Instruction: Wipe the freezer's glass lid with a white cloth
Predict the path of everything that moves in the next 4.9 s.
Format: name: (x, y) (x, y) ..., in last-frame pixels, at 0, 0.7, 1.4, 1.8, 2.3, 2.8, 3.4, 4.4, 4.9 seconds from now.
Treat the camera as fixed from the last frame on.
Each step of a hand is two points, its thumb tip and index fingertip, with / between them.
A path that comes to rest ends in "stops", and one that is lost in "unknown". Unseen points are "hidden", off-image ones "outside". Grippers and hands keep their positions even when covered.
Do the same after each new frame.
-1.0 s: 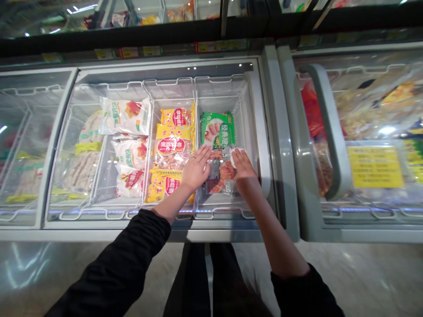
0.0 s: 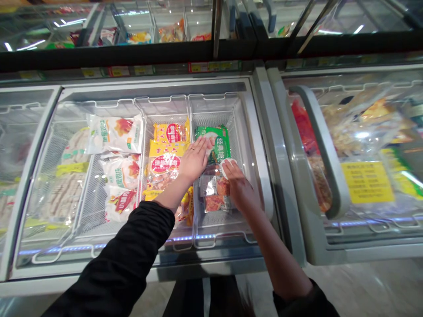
white cloth: (229, 168) (234, 158) (231, 140) (233, 143) (225, 138) (226, 130) (232, 139) (233, 149) (227, 145)
right hand: (234, 180)/(220, 162) (236, 170)/(227, 149) (232, 150)/(225, 132) (235, 153)/(226, 136) (232, 148)/(218, 134) (230, 139)/(218, 125) (234, 150)/(225, 131) (236, 164)/(225, 142) (232, 158)/(219, 139)

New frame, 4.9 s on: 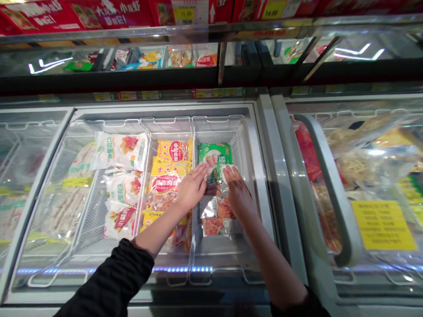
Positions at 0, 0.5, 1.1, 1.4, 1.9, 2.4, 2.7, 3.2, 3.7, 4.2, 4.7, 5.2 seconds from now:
white cloth: (229, 173) (223, 157) (230, 152) (224, 136) (223, 131) (231, 129) (230, 136) (219, 127) (209, 121) (218, 124) (221, 123) (215, 118)
left hand: (203, 179)/(210, 166) (205, 143)/(209, 131) (204, 144)/(208, 133) (204, 144)/(207, 134) (204, 145)/(207, 134) (204, 145)/(208, 134) (204, 145)/(209, 133) (204, 146)/(208, 133) (204, 146)/(208, 134) (202, 148)/(208, 133) (206, 143)/(207, 132) (214, 127)/(219, 118)
right hand: (233, 186)/(221, 167) (229, 169)/(217, 151) (232, 162)/(223, 143) (220, 146)/(217, 129) (220, 141)/(216, 124) (228, 139)/(226, 123) (230, 145)/(222, 128) (222, 135)/(210, 122) (214, 129)/(200, 119) (220, 130)/(214, 117) (238, 130)/(236, 115) (238, 131)/(235, 122)

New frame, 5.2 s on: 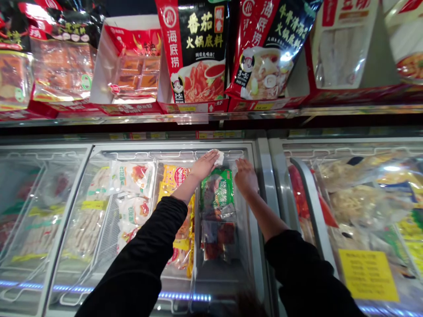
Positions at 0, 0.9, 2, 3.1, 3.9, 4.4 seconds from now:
white cloth: (217, 158) (226, 154) (205, 153) (197, 152) (214, 171) (219, 179)
left hand: (215, 166)/(220, 157) (225, 165)/(234, 156) (209, 162)/(214, 150) (202, 161)/(204, 149) (220, 180)/(223, 167) (223, 189)/(228, 175)
right hand: (237, 172)/(235, 161) (238, 172)/(234, 159) (230, 174)/(224, 165) (230, 175)/(223, 165) (232, 173)/(226, 163) (234, 171)/(231, 160)

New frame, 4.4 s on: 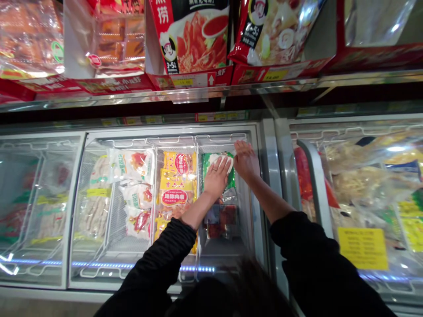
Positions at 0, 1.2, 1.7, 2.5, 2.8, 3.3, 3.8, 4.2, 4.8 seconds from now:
white cloth: (221, 164) (219, 176) (220, 183) (214, 177) (213, 198) (220, 211) (207, 221) (196, 204) (192, 186)
left hand: (224, 173)/(229, 160) (225, 187)/(230, 173) (222, 194)/(229, 181) (218, 190)/(221, 175) (218, 208)/(220, 192) (223, 220)/(226, 204) (214, 231)/(216, 214) (204, 212)/(204, 196) (201, 194)/(201, 180)
right hand: (236, 155)/(233, 144) (246, 177)/(240, 160) (248, 179)/(242, 161) (247, 177)/(242, 159) (245, 177)/(242, 158) (239, 235)/(229, 217) (239, 234)/(231, 217) (238, 210)/(229, 194) (230, 186)/(221, 173)

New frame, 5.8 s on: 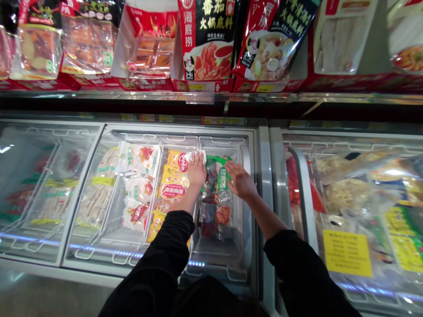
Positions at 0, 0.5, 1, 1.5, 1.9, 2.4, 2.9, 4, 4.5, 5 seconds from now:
white cloth: (196, 158) (196, 149) (186, 145) (198, 150) (221, 162) (197, 152) (184, 151) (188, 157) (181, 152) (180, 147)
left hand: (203, 165)/(203, 152) (204, 156)/(202, 145) (192, 152)/(192, 141) (205, 158)/(206, 147) (227, 172)/(231, 161) (205, 160)/(205, 147) (191, 158)/(191, 146) (164, 165)/(166, 155) stops
right hand: (229, 179)/(222, 164) (231, 177)/(225, 162) (231, 178)/(225, 162) (230, 179)/(224, 163) (231, 178)/(226, 163) (232, 177)/(227, 164) (232, 177)/(227, 164) (183, 164)/(182, 153) (177, 158)/(174, 150) (175, 152)/(174, 144)

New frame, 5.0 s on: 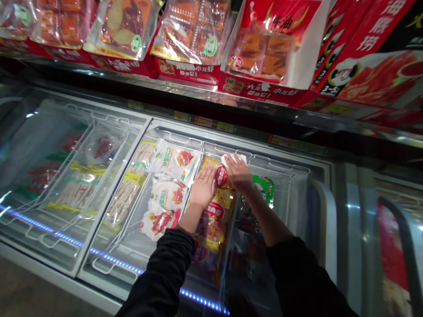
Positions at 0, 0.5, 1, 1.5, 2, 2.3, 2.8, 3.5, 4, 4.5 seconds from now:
white cloth: (233, 162) (226, 154) (231, 150) (243, 154) (253, 167) (230, 165) (239, 170) (228, 174) (235, 179) (233, 202)
left hand: (213, 181)/(216, 168) (211, 182)/(216, 168) (212, 181)/(215, 168) (212, 181)/(214, 168) (212, 181)/(215, 168) (212, 181)/(215, 168) (211, 181)/(214, 168) (209, 182)/(215, 169) (210, 181)/(216, 168) (193, 215)/(202, 202)
right hand: (228, 167)/(225, 157) (221, 160)/(217, 148) (224, 156)/(222, 145) (235, 159)/(235, 148) (244, 173)/(244, 161) (223, 173)/(220, 161) (230, 177)/(228, 164) (221, 184)/(219, 171) (226, 183)/(228, 171) (222, 207)/(226, 193)

